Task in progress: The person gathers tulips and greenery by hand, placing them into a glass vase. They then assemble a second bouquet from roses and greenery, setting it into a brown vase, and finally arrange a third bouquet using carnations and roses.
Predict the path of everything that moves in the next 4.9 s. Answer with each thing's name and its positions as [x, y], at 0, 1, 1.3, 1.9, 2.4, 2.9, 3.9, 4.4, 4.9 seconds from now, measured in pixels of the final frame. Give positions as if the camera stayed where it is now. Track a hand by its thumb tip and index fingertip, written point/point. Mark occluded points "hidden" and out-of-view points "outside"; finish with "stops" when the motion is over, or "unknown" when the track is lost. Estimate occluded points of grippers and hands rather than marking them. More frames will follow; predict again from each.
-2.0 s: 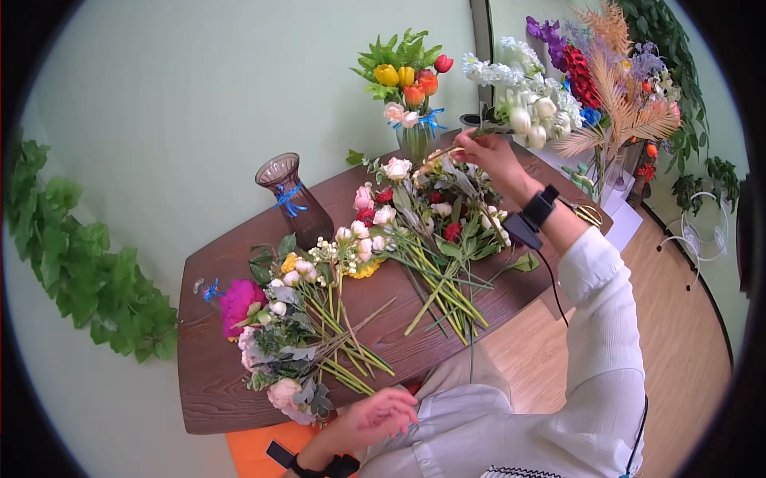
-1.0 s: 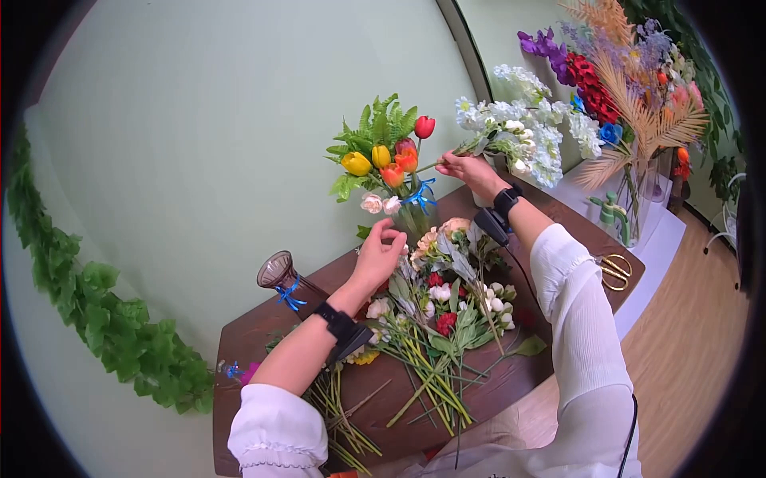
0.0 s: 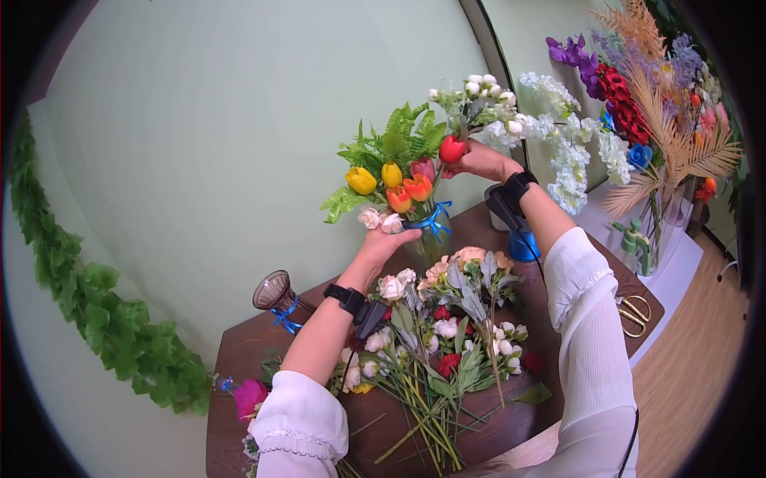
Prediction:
white rosebud sprig: [476, 105] [435, 91] [418, 101] [419, 123] [433, 123] stops
left hand: [418, 233]/[407, 208] [377, 220]/[374, 207] [392, 209]/[395, 201] [382, 189]/[398, 187] [372, 186]/[390, 182] [359, 187]/[387, 187] [306, 200]/[346, 206] [331, 212]/[374, 213] [331, 219]/[369, 221]
right hand: [443, 164]/[435, 161] [433, 168]/[422, 164] [426, 175]/[414, 164] [426, 198]/[421, 194] [432, 195]/[427, 191] [431, 195]/[426, 192] [462, 211]/[459, 208] [469, 264]/[461, 261] [475, 253]/[464, 256]

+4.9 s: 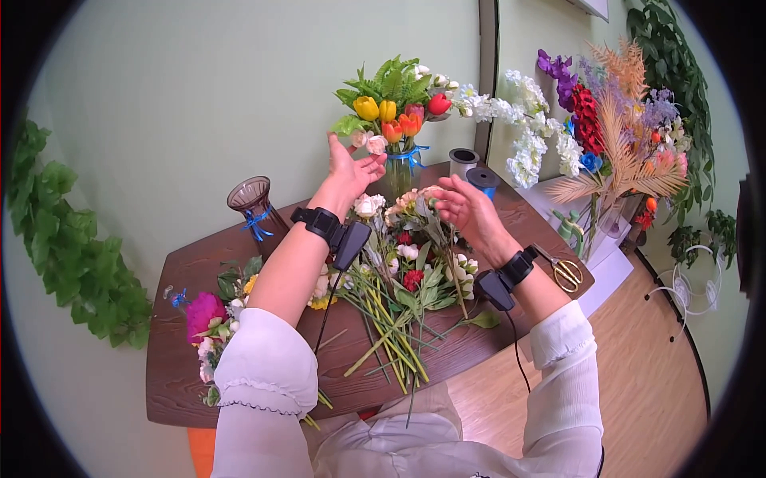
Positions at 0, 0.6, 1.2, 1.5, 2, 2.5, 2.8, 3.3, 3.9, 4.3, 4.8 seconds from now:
peach and pink rose bouquet: [424, 217] [424, 217] [424, 217] [424, 217] [424, 217] [424, 217] [424, 217] [424, 217] [441, 212] [391, 172] [274, 271]
left hand: [330, 132]/[359, 144] [348, 141]/[356, 159] [400, 124]/[372, 110] [405, 116]/[390, 96] [372, 117]/[360, 100] [378, 114]/[362, 96] [383, 111]/[366, 91] [306, 431]/[318, 404] [208, 423]/[203, 416] [294, 435]/[294, 406] [316, 399]/[326, 389]
right hand: [458, 176]/[443, 181] [488, 118]/[466, 112] [476, 107]/[464, 96] [467, 106]/[447, 88] [482, 107]/[471, 91] [462, 97]/[452, 83] [466, 97]/[462, 84] [463, 280]/[473, 278] [448, 272]/[442, 279] [363, 335]/[363, 331] [308, 384]/[293, 379]

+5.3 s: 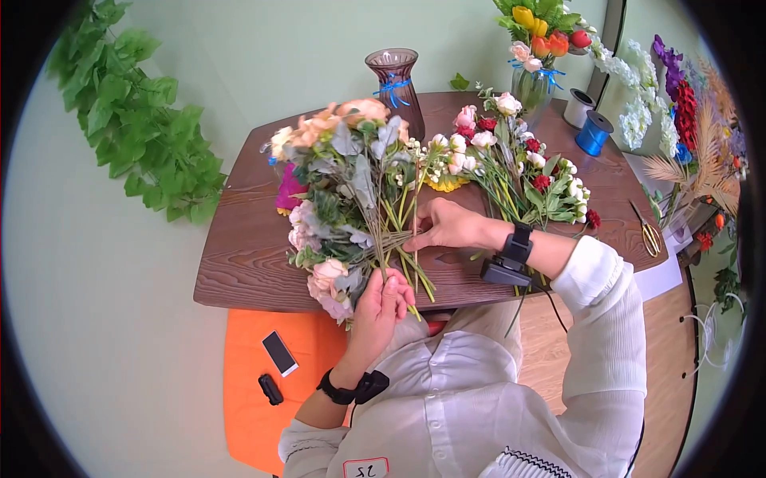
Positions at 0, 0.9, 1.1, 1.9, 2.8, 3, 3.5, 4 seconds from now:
peach and pink rose bouquet: [349, 149] [340, 108] [341, 107] [334, 103] [341, 149] [352, 151] stops
pale pink ranunculus stem: [440, 148] [416, 97] [414, 86] [491, 203] [482, 224] [482, 201] [512, 197] [458, 194]
left hand: [394, 278]/[404, 282] [370, 202]/[367, 179] [371, 204]/[367, 182] [352, 193]/[356, 172] [354, 256]/[344, 235] [366, 258]/[358, 237] [377, 255]/[382, 254] [382, 255]/[385, 255]
right hand: [409, 250]/[423, 244] [392, 206]/[386, 185] [387, 202]/[380, 184] [392, 180]/[400, 204] [397, 233]/[421, 245] [407, 228]/[445, 238] [442, 160]/[453, 170] [458, 165]/[480, 172]

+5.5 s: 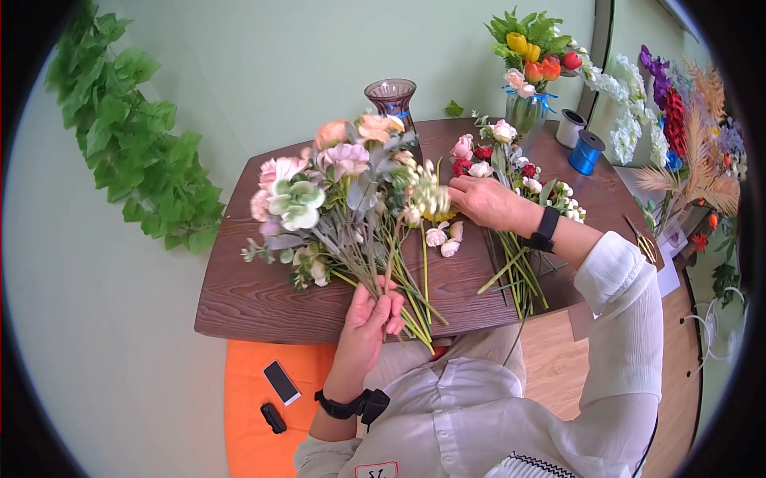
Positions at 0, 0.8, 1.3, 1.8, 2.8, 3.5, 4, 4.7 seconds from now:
peach and pink rose bouquet: [337, 185] [295, 196] [325, 205] [352, 197] [353, 203] [342, 216] [342, 205] outside
pale pink ranunculus stem: [445, 234] [450, 195] [392, 201] [409, 198] [419, 209] [419, 222] [435, 225] [453, 1]
small yellow flower stem: [285, 249] [285, 249] [285, 249] [285, 249] [285, 249] [278, 253] [264, 249] outside
left hand: [385, 295]/[390, 283] [358, 297]/[358, 281] [384, 290]/[381, 277] [391, 287]/[383, 279] [399, 276]/[372, 260] [373, 275]/[363, 267] [382, 257]/[372, 249] [406, 48]/[416, 36]
right hand: [464, 207]/[452, 195] [473, 172]/[456, 157] [414, 225]/[413, 229] [411, 224]/[412, 222] [393, 247]/[388, 258] [369, 257]/[376, 271] [387, 263]/[389, 259] [377, 37]/[383, 27]

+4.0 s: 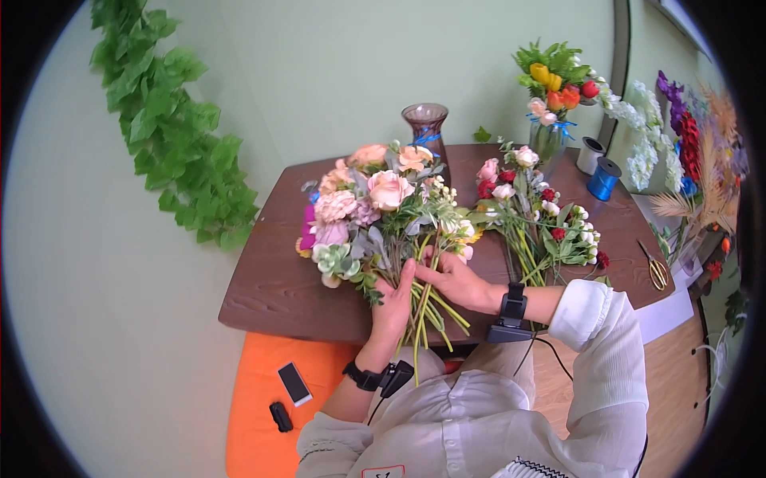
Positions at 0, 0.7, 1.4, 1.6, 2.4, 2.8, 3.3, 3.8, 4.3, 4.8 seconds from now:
peach and pink rose bouquet: [377, 213] [389, 5] [389, 13] [386, 16] [383, 9] [371, 17] [377, 24] [399, 35] [409, 52] [405, 62]
pale pink ranunculus stem: [460, 237] [482, 37] [453, 18] [450, 30] hidden hidden hidden hidden hidden hidden
small yellow flower stem: [302, 246] [286, 16] [293, 43] [293, 47] [293, 38] [297, 50] [302, 56] [316, 51] [310, 52] [296, 80]
left hand: [410, 262]/[401, 255] [442, 78]/[450, 67] [432, 57]/[429, 46] [429, 62]/[426, 52] [438, 50]/[433, 50] [428, 46]/[420, 49] [434, 58]/[421, 57] [442, 80]/[435, 78] [436, 104]/[436, 97] [432, 118]/[431, 92]
right hand: [414, 268]/[416, 266] [417, 66]/[422, 57] [425, 73]/[425, 33] [424, 82]/[423, 52] [420, 95]/[425, 54] [417, 110]/[423, 70] [419, 111]/[426, 77] [427, 109]/[431, 101] [432, 114]/[430, 111] [434, 100]/[427, 94]

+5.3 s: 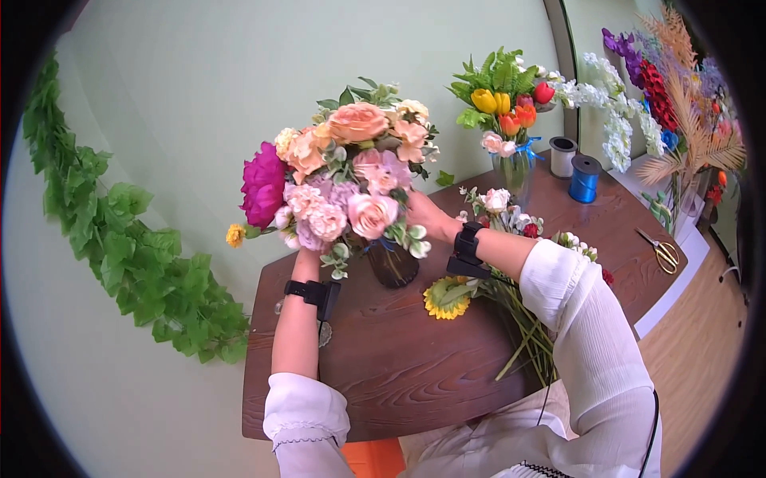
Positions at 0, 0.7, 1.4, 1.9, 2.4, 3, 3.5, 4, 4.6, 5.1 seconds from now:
peach and pink rose bouquet: [345, 170] [355, 167] [360, 164] [353, 162] [330, 183] [312, 195] stops
small yellow flower stem: [236, 235] [261, 256] [268, 226] [237, 204] [236, 207] [233, 211] [237, 225] [239, 223] [241, 215] [239, 216]
left hand: [354, 220]/[348, 197] [376, 223]/[367, 204] [289, 212]/[298, 205] [279, 197]/[280, 197] [282, 196]/[289, 199] [278, 206]/[286, 199] [282, 214]/[289, 208] [281, 210]/[288, 202] [284, 201]/[297, 199] [282, 201]/[298, 200]
right hand: [386, 203]/[378, 187] [384, 203]/[387, 188] [399, 214]/[396, 191] [403, 216]/[397, 184] [343, 260]/[325, 243] [338, 244]/[310, 214] [338, 241]/[316, 206] [331, 244]/[313, 209] [328, 244]/[316, 204] [318, 246]/[299, 210]

